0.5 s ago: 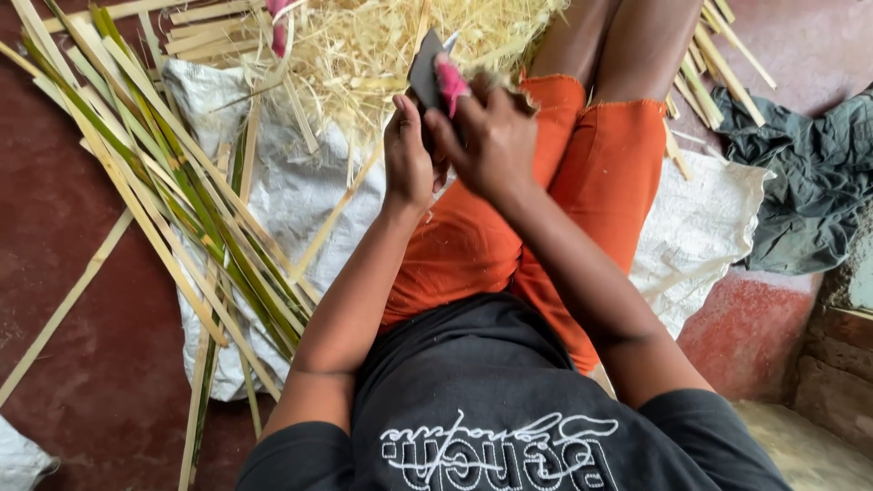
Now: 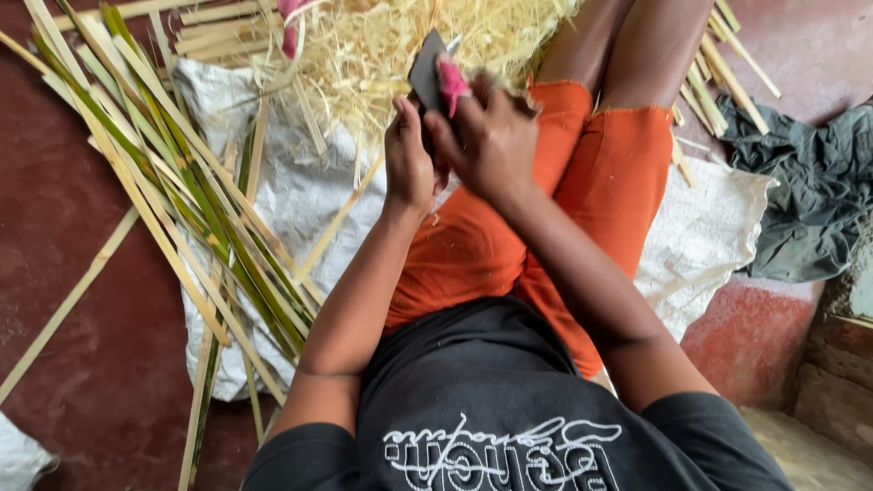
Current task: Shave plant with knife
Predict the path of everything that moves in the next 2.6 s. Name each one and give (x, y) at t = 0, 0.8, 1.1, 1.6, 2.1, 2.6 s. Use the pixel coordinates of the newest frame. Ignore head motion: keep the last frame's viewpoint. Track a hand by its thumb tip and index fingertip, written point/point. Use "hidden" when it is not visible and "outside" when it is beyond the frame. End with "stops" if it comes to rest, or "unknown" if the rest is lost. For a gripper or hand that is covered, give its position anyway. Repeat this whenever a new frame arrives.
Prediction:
small curved knife: (431, 120) (435, 91) (425, 100) (424, 126) (433, 126) (441, 119)
flat dark gray sharpening stone: (427, 74) (537, 29) (538, 44) (445, 102) (453, 86) (455, 47)
left hand: (403, 95)/(460, 104) (423, 117)/(439, 89) (431, 127)/(416, 97) (437, 141)/(426, 107) (442, 137)/(434, 102) (444, 137)/(433, 101)
right hand: (440, 85)/(459, 50) (553, 3)/(522, 9) (552, 62)/(541, 29) (458, 132)/(458, 91) (466, 121)/(464, 78) (470, 91)/(465, 47)

